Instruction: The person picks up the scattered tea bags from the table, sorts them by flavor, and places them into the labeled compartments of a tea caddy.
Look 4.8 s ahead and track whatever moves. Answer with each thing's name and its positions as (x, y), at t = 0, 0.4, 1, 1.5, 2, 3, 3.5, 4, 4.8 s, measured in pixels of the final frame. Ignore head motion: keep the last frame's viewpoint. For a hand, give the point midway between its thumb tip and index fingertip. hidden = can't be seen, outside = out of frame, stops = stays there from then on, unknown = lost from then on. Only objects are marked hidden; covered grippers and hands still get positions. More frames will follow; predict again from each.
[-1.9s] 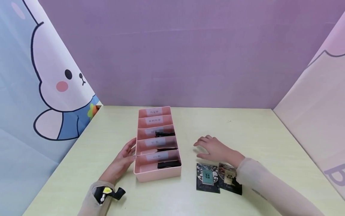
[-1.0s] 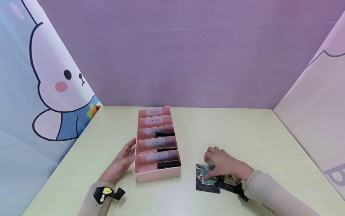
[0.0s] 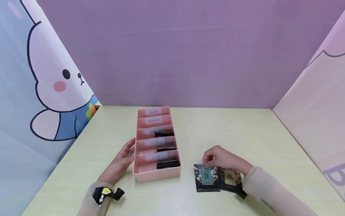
black tea bag with teal label: (206, 178) (204, 165) (197, 149) (191, 131) (180, 118) (163, 120) (162, 127) hidden hidden
right hand: (204, 168) (203, 156) (199, 138) (194, 122) (184, 110) (166, 114) (164, 125) (163, 126) (167, 127)

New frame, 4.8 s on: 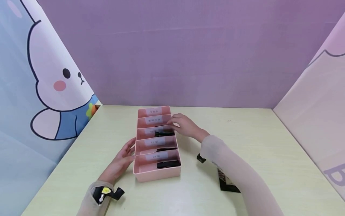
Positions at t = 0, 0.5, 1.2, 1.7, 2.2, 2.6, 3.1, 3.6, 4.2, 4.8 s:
black tea bag with beige label: (226, 182) (226, 182) (226, 182) (226, 182) (226, 182) (226, 182) (233, 180) (232, 178) (221, 166) (207, 147)
right hand: (167, 127) (180, 131) (199, 149) (210, 159) (224, 167) (228, 170) (228, 171) (231, 169) (223, 154) (211, 136)

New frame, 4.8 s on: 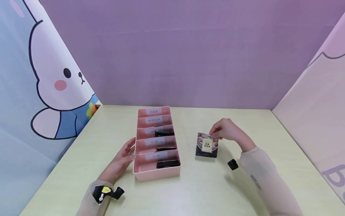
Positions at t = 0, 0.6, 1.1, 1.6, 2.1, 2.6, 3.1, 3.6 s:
black tea bag with beige label: (207, 145) (192, 127) (182, 115) (170, 107) (163, 108) (160, 115) hidden hidden
right hand: (210, 136) (197, 119) (185, 109) (175, 102) (167, 105) (164, 114) (164, 116) (164, 117)

